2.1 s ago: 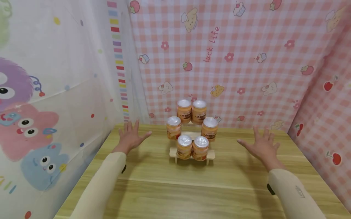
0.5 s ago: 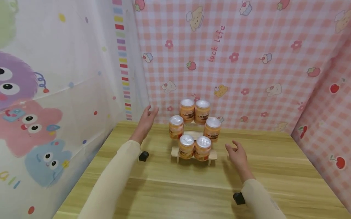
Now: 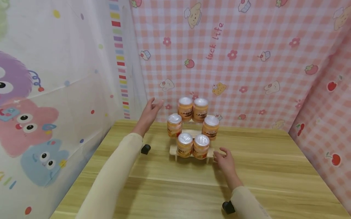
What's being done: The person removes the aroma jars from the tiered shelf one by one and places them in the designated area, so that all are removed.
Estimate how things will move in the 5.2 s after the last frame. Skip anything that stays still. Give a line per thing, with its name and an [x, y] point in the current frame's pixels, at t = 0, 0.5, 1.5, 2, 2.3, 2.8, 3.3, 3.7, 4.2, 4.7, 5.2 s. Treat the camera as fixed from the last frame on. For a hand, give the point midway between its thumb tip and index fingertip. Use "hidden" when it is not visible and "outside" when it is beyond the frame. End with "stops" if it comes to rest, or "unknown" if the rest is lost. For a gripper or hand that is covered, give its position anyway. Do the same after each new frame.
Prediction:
orange aroma jar with silver lid: [185, 108] [185, 108] [185, 108] [186, 108] [184, 105] [168, 91] [144, 118] [150, 146] [157, 159] [159, 162] [159, 162]
left hand: [158, 99] [167, 95] [183, 101] [186, 104] [185, 100] [167, 87] [145, 113] [150, 139] [157, 153] [159, 156] [157, 142]

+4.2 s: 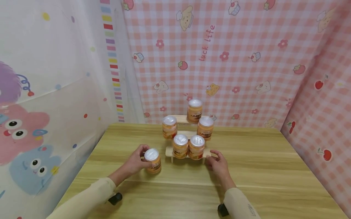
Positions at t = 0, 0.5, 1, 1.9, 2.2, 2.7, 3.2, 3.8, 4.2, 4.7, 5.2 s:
orange aroma jar with silver lid: [194, 111] [194, 111] [194, 111] [194, 111] [194, 111] [194, 111] [194, 111] [194, 111] [189, 96] [163, 91] [138, 112]
left hand: [153, 155] [155, 158] [153, 145] [163, 106] [176, 97] [191, 98] [194, 102] [194, 106] [188, 92] [163, 86] [139, 106]

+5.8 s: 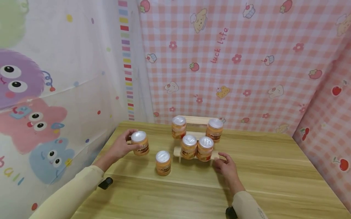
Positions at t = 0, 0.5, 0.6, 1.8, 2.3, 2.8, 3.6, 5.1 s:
orange aroma jar with silver lid: [140, 143] [144, 156] [145, 158] [149, 162] stops
orange aroma jar with silver lid: [179, 127] [179, 127] [179, 127] [179, 127] [179, 127] [179, 127] [171, 121] [128, 157]
left hand: [141, 137] [145, 150] [145, 151] [147, 132] [173, 117] [178, 122] [172, 117] [130, 151]

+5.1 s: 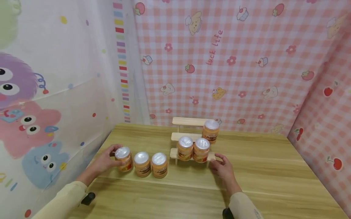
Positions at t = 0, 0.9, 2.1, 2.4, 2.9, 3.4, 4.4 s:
orange aroma jar with silver lid: [211, 131] [211, 131] [211, 131] [211, 131] [210, 131] [210, 131] [224, 131]
left hand: [126, 153] [132, 133] [174, 114] [176, 117] stops
right hand: [211, 155] [211, 155] [226, 122] [219, 120] [211, 122] [210, 123] [222, 123]

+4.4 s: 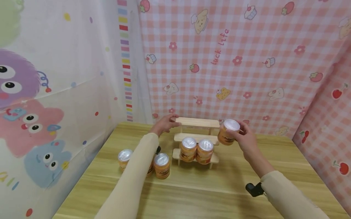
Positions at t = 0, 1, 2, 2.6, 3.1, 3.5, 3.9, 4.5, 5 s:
orange aroma jar with silver lid: [228, 132] [199, 164] [180, 171] stops
right hand: [227, 124] [198, 155] [179, 163] [186, 165] [202, 157] [211, 149] [207, 144] stops

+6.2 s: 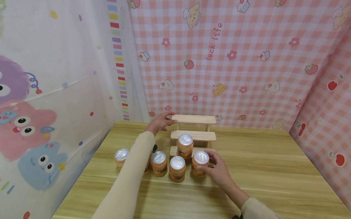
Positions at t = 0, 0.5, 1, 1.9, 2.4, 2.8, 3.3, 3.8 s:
orange aroma jar with silver lid: [185, 147] [185, 147] [185, 147] [185, 147] [187, 145] [193, 138] [207, 139] [218, 152]
right hand: [198, 156] [196, 159] [195, 148] [184, 139] [186, 138] [193, 133] [206, 133] [217, 145]

